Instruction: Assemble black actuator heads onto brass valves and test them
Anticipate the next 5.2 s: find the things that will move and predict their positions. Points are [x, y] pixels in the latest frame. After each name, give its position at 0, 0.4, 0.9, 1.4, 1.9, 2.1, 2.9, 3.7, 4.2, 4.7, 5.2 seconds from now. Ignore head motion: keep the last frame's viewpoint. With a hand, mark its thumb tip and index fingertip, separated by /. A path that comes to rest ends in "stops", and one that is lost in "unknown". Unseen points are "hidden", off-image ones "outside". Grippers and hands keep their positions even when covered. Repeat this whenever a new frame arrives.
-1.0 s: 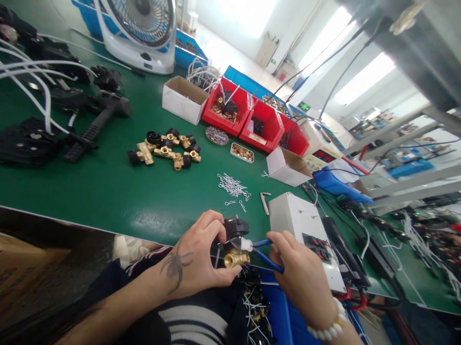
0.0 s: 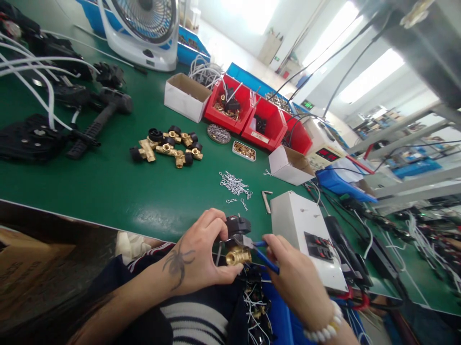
blue-handled cutting pliers: [259, 250] [259, 249] [307, 256] [262, 249] [277, 247] [258, 251] [265, 234] [265, 231] [263, 227] [267, 227] [307, 260]
left hand: [233, 261]/[224, 244] [232, 261]/[223, 243] [233, 260]/[224, 242] [234, 260]/[225, 242] [233, 260]/[225, 242] [233, 259]/[224, 242] [239, 268]/[231, 245] [240, 262]/[231, 244] [235, 256]/[231, 247] stops
right hand: [286, 248]/[273, 244] [284, 250]/[269, 245] [289, 242]/[281, 238] [287, 246]/[274, 242] [288, 244]/[278, 240] [284, 247]/[270, 244] [239, 245]/[241, 219] [241, 239]/[241, 224] [236, 237]/[239, 224] [253, 236]/[252, 224] [281, 246]/[273, 241]

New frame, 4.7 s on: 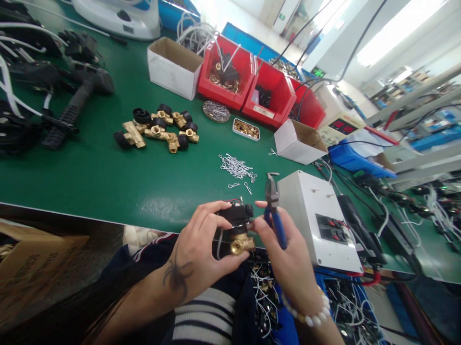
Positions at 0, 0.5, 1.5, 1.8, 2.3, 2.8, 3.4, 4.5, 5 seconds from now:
brass valve with black actuator head: [237, 227] [237, 223] [235, 223] [231, 216] [264, 228] [274, 220] [273, 247] [270, 244] [267, 237]
blue-handled cutting pliers: [274, 211] [323, 245] [286, 226] [253, 211] hidden hidden hidden hidden hidden
left hand: [240, 244]/[232, 230] [237, 242]/[227, 228] [234, 241]/[224, 228] [231, 235]/[222, 214] [265, 210]/[259, 201] [286, 200]/[275, 198] [279, 219]/[269, 212] [265, 207]/[265, 205] [268, 209]/[257, 203]
right hand: [259, 221]/[257, 208] [291, 231]/[282, 226] [270, 224]/[269, 218] [250, 219]/[255, 200] [276, 233]/[277, 203] [316, 185]/[317, 178] [312, 186]/[311, 185] [321, 175]/[316, 189] [322, 173]/[316, 190]

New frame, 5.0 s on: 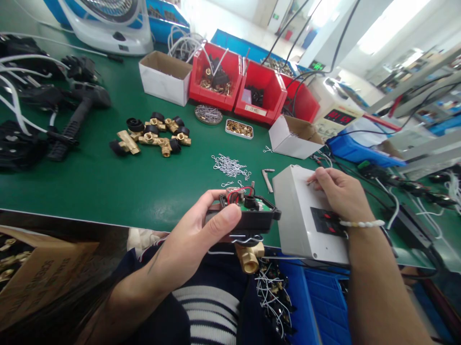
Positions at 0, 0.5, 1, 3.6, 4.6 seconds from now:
brass valve with black actuator head: [246, 228] [249, 226] [249, 222] [231, 214] [233, 217]
left hand: [241, 200]/[241, 197] [263, 231]/[244, 201] [236, 196]/[249, 200] [208, 182]/[246, 199] [210, 188]/[242, 200]
right hand: [312, 165]/[309, 182] [316, 165]/[309, 182] [316, 165]/[309, 182] [303, 165]/[305, 170] [302, 176]/[307, 180]

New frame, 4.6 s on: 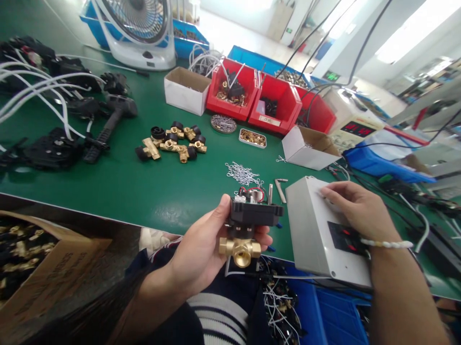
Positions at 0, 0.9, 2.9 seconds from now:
brass valve with black actuator head: [249, 226] [223, 239] hidden
left hand: [226, 197]/[259, 211] [234, 214]/[264, 230] unknown
right hand: [319, 189]/[323, 193] [320, 187]/[324, 190] [242, 293]/[241, 264]

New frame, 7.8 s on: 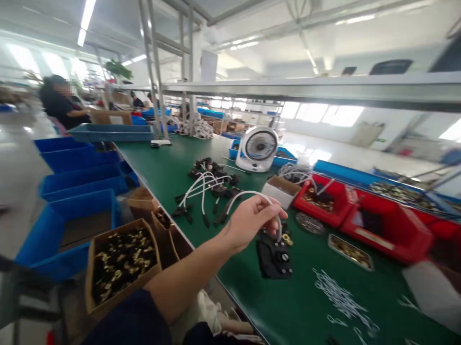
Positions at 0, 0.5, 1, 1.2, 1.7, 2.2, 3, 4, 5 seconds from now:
black actuator head with white cable: [274, 259] [301, 270] [279, 267] [284, 271] [286, 272] [282, 269] [257, 253] outside outside
left hand: [284, 204]/[280, 211] [267, 201]/[274, 188] outside outside outside outside [268, 258]/[253, 238] [310, 344]/[331, 329] outside

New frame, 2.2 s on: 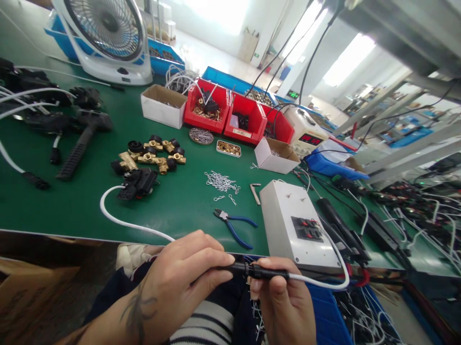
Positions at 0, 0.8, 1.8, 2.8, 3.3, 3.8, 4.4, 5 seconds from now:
black actuator head with white cable: [139, 184] [140, 182] [206, 221] [236, 255] [228, 265] [227, 265] [221, 271] [212, 262]
white test cable with black connector: [317, 283] [314, 282] [306, 276] stops
left hand: [228, 265]/[233, 265] [152, 181]/[133, 169] [189, 226]/[198, 207] [209, 265]/[220, 232] [196, 249]/[205, 253] [200, 258]/[208, 265] [211, 251]/[214, 259] [207, 243]/[209, 252]
right hand: [276, 276]/[262, 264] [273, 299]/[257, 285] [315, 196]/[311, 189] [235, 283]/[255, 228] [220, 295]/[245, 238] [217, 296]/[242, 240] [210, 292]/[226, 242] [201, 282]/[213, 232]

